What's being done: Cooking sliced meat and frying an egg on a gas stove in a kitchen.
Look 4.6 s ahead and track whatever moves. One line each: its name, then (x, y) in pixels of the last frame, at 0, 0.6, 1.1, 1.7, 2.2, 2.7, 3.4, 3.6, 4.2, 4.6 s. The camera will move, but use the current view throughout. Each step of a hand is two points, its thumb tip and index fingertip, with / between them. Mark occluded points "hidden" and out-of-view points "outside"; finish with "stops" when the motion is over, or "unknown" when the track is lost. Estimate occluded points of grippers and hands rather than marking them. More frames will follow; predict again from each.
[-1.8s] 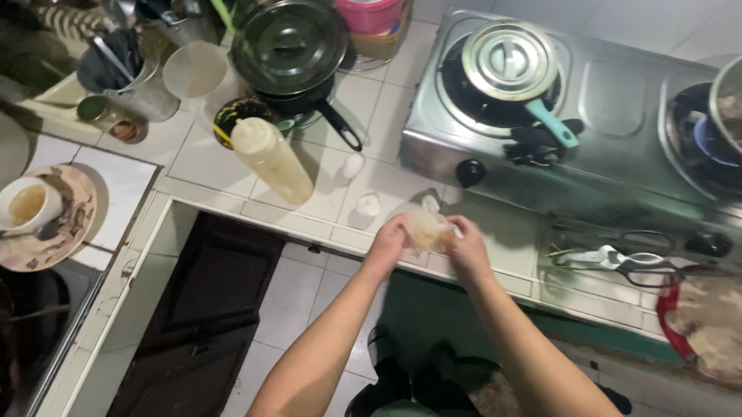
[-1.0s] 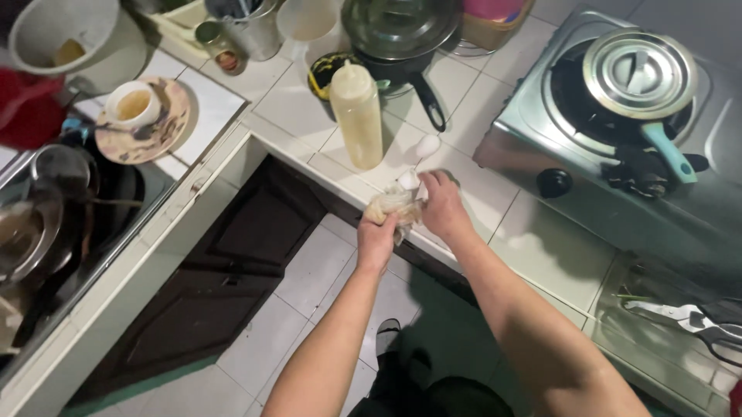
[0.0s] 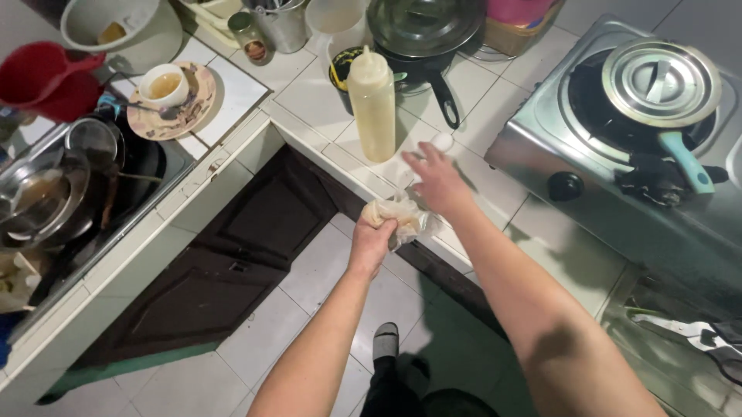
crumpled clear plastic bag: (397, 217) (503, 237) (479, 234) (491, 248) stops
metal tongs: (685, 353) (685, 353) (685, 353) (685, 353) (685, 353) (718, 365) outside outside outside outside
left hand: (395, 221)/(393, 205) (503, 232)/(489, 208) (478, 254)/(484, 212) (477, 253)/(475, 219) (640, 373)/(653, 343) (646, 373)/(661, 344) (691, 344)/(733, 324) (717, 329)/outside (710, 319)/(739, 302) (709, 317)/(739, 300)
right hand: (416, 189)/(405, 155) (545, 245)/(566, 219) (491, 254)/(506, 218) (676, 389)/(685, 378) outside outside outside outside outside outside

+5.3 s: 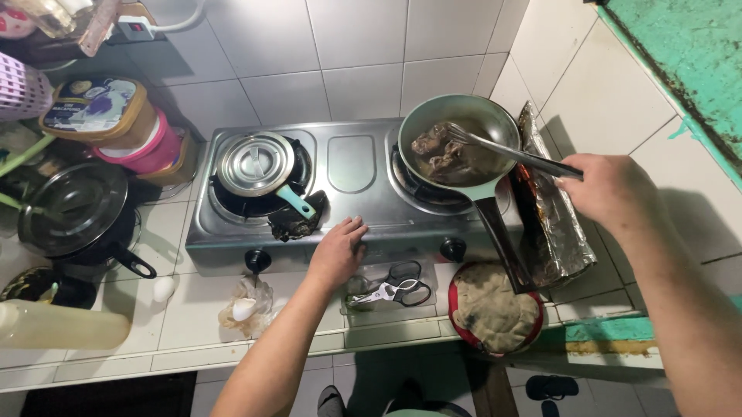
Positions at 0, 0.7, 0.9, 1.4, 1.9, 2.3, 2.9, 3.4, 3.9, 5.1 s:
metal tongs: (516, 154) (500, 166) (501, 165) (491, 173) (455, 161) (479, 153) (477, 165) (475, 159) (494, 175) (495, 158)
left hand: (361, 248)/(366, 226) (360, 249)/(365, 226) (360, 250)/(364, 226) (359, 252)/(364, 226) (359, 252)/(363, 226) (358, 251)/(363, 226) (358, 252)/(363, 227) (359, 252)/(364, 227) (374, 254)/(377, 233) (387, 267)/(388, 267)
right hand: (560, 183)/(561, 167) (539, 190)/(543, 177) (534, 186)/(539, 173) (541, 205)/(542, 191) (481, 185)/(494, 182) (513, 183)/(517, 173) (500, 188)/(504, 174) (497, 185)/(500, 173) (526, 206)/(530, 191) (519, 206)/(538, 183)

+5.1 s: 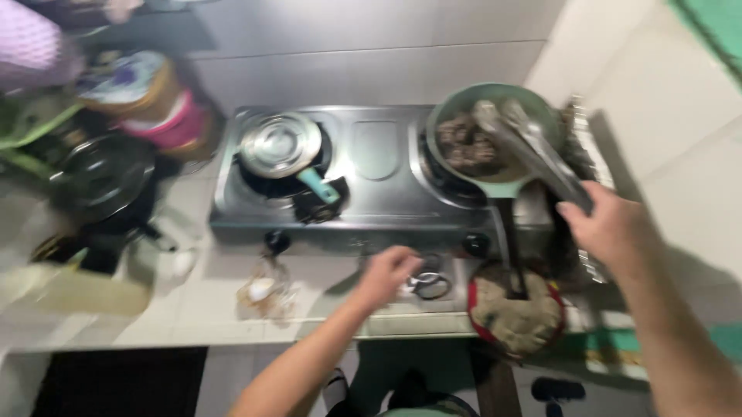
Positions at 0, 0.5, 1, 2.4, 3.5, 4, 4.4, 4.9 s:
metal tongs: (536, 154) (562, 150) (585, 147) (653, 94) stops
squeeze bottle of oil: (79, 290) (29, 306) (51, 251) (501, 18) (512, 28) (499, 25) (488, 27) (506, 32)
left hand: (414, 260)/(414, 260) (127, 293)/(45, 325) (143, 258)/(71, 246) (491, 56)/(525, 26) (500, 65)/(531, 38) (496, 61)/(523, 31) (492, 56)/(512, 26) (507, 62)/(533, 33)

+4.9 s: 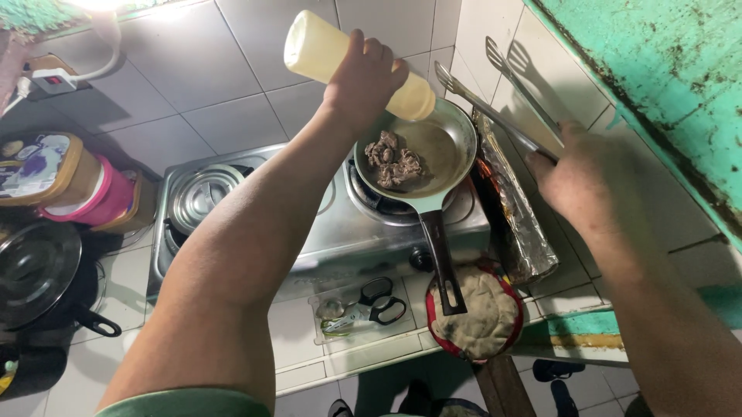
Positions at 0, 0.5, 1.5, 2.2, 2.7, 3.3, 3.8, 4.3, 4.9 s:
metal tongs: (508, 103) (516, 107) (399, 165) (468, 172) (438, 206) (437, 188) (378, 303) (363, 307) (377, 307)
squeeze bottle of oil: (359, 67) (358, 66) (22, 330) (19, 394) stops
sliced meat pieces: (395, 161) (395, 161) (395, 161) (395, 161) (368, 171) (387, 168) (391, 163) stops
left hand: (380, 89)/(396, 58) (387, 107)/(393, 53) (84, 332)/(26, 319) (71, 383)/(7, 402) (166, 397)/(139, 385) (320, 294)/(310, 266) (273, 365)/(267, 351) (239, 387)/(234, 372) (184, 386)/(173, 369)
right hand: (532, 160)/(564, 131) (538, 165)/(567, 141) (409, 215)/(430, 195) (481, 227)/(504, 218) (437, 251)/(454, 229) (453, 240)/(462, 218) (436, 306)/(405, 289) (400, 314)/(383, 301) (389, 341)/(382, 313)

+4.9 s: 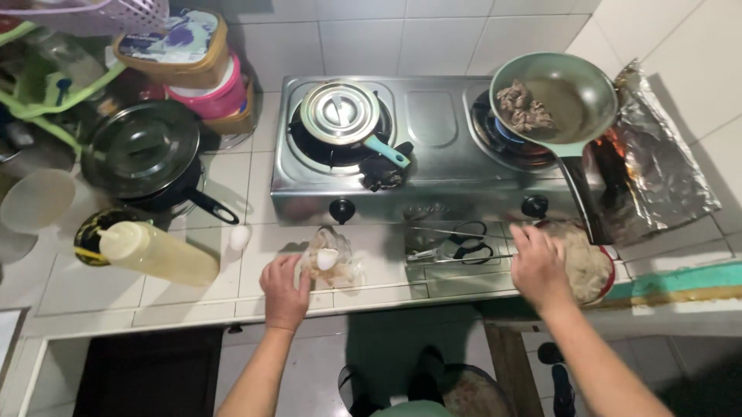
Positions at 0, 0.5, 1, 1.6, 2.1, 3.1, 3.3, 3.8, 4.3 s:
metal tongs: (461, 246) (461, 246) (461, 246) (461, 246) (461, 246) (485, 235) (499, 236) (473, 216) (469, 176)
left hand: (310, 274)/(301, 256) (302, 272)/(294, 253) (303, 269)/(291, 253) (313, 265)/(294, 252) (316, 265)/(296, 252) (311, 267)/(289, 251) (311, 267)/(291, 252) (302, 268)/(290, 251) (299, 261)/(289, 252)
right hand: (518, 257)/(514, 231) (506, 275)/(510, 275) (505, 264)/(505, 261) (502, 262)/(503, 256) (511, 272)/(510, 268) (540, 257)/(530, 225) (521, 275)/(528, 250) (492, 263)/(483, 258) (495, 206)/(484, 211)

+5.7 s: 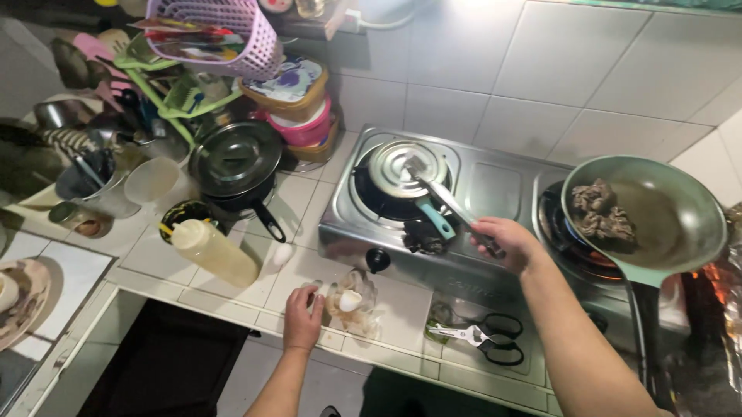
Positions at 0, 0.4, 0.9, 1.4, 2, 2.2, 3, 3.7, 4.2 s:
metal tongs: (452, 204) (476, 196) (455, 200) (441, 209) (515, 245) (521, 258) (544, 309) (674, 276) (666, 278)
small round steel lid: (407, 168) (441, 151) (422, 157) (400, 171) stops
left hand: (321, 296)/(316, 290) (322, 297)/(316, 290) (321, 297)/(316, 290) (320, 298)/(315, 292) (376, 280)/(366, 267) (371, 272)/(372, 267) (372, 273)/(369, 266) (375, 275)/(378, 268) (373, 271)/(377, 267)
right hand: (475, 225)/(472, 229) (496, 219)/(490, 224) (474, 225)/(470, 231) (464, 234)/(459, 243) (529, 281)/(522, 288) (533, 300)/(525, 305) (554, 366)/(545, 371) (696, 351)/(702, 351) (694, 350)/(693, 352)

